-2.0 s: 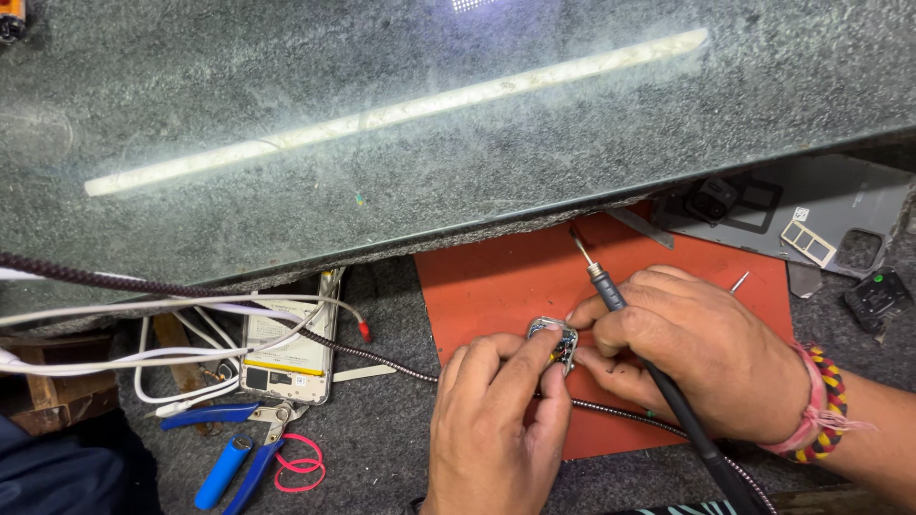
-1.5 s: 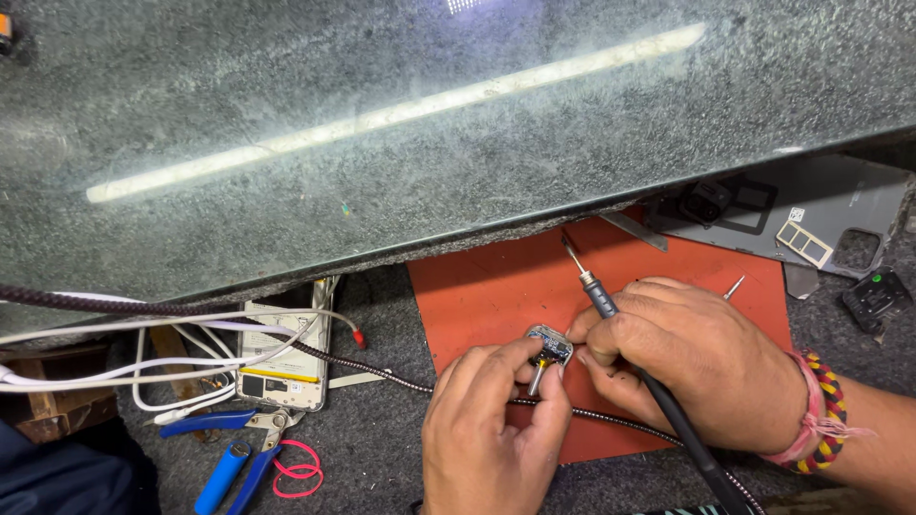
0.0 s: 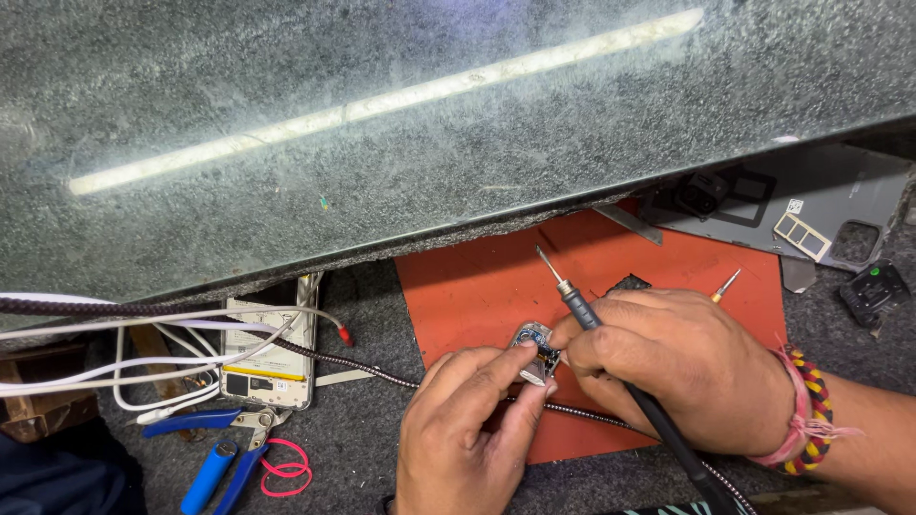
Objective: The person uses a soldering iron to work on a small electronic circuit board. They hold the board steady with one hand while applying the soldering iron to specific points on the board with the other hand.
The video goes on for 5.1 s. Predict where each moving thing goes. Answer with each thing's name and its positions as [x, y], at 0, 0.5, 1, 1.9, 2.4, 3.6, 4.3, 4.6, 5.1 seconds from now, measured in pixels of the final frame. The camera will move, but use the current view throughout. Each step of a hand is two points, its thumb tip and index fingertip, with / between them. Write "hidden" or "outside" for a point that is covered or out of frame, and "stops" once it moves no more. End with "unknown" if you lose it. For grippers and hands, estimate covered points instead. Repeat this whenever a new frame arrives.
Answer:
black soldering iron: [633, 386] [641, 389] [654, 371] [745, 346] [731, 356] [697, 361] [700, 362] [700, 361] [647, 398]
small circuit board in casing with battery: [535, 352] [535, 354] [537, 351] [535, 353] [539, 350] [542, 351] [543, 353] [547, 353] [554, 348]
left hand: [543, 388]/[531, 343] [539, 370]/[524, 334] [534, 376]/[531, 333] [550, 389]/[512, 300] [537, 393]/[555, 324] [513, 393]/[525, 389] [513, 407]/[531, 410] [514, 406]/[534, 405] [531, 399]/[541, 397]
right hand: [579, 372]/[587, 361] [575, 371]/[592, 360] [586, 362]/[603, 342] [657, 378]/[671, 343] [643, 368]/[660, 345] [625, 372]/[640, 342] [625, 367]/[638, 341] [625, 364]/[637, 339] [604, 395]/[598, 376]

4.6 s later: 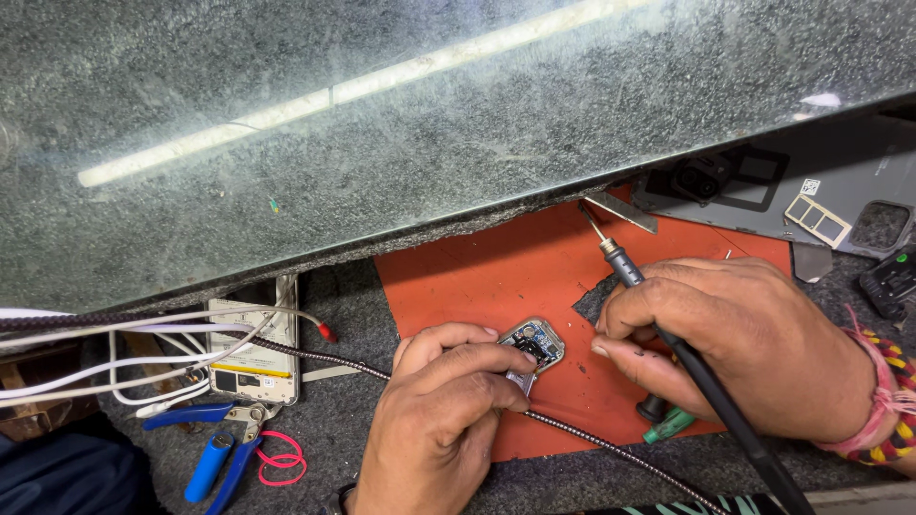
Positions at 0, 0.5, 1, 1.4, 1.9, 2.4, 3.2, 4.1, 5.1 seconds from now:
black soldering iron: [691, 360] [632, 400] [607, 397] [595, 403] [593, 407] [629, 395] [647, 390] [670, 393] [676, 362]
small circuit board in casing with battery: [531, 349] [536, 345] [527, 348] [527, 346] [529, 346] [529, 356] [517, 363] [521, 370] [534, 354]
left hand: [497, 404]/[515, 404] [514, 396]/[521, 397] [526, 395]/[523, 379] [529, 395]/[525, 374] [532, 395]/[526, 378] [514, 410]/[524, 381] [541, 442]/[527, 375] [507, 410]/[516, 364] [516, 396]/[521, 334]
right hand: [612, 361]/[624, 336] [587, 394]/[579, 376] [582, 408]/[573, 390] [572, 414]/[556, 389] [569, 410]/[552, 385] [568, 364]/[576, 346] [567, 370]/[584, 340] [580, 374]/[608, 347] [606, 366]/[617, 334]

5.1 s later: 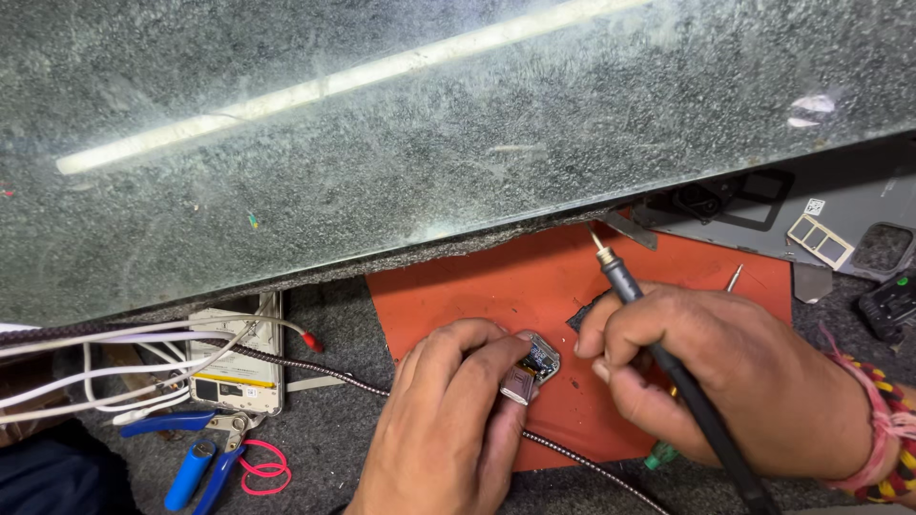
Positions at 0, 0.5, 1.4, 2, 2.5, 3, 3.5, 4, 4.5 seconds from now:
black soldering iron: [678, 375] [663, 377] [716, 353] [689, 399] [686, 397] [693, 406] stops
small circuit board in casing with battery: [532, 362] [539, 360] [488, 357] [493, 361] [494, 347] [502, 344] stops
left hand: [512, 404]/[520, 342] [526, 387]/[528, 329] [492, 389]/[473, 299] [495, 381]/[490, 322] [497, 380]/[485, 302] [493, 362]/[497, 304] [500, 381]/[504, 307] [496, 380]/[503, 306] [497, 385]/[510, 312]
right hand: [606, 376]/[619, 344] [606, 380]/[620, 353] [667, 374]/[607, 346] [625, 406]/[609, 391] [609, 405]/[596, 381] [592, 412]/[587, 387] [597, 416]/[582, 390] [605, 417]/[587, 402] [617, 412]/[591, 404]

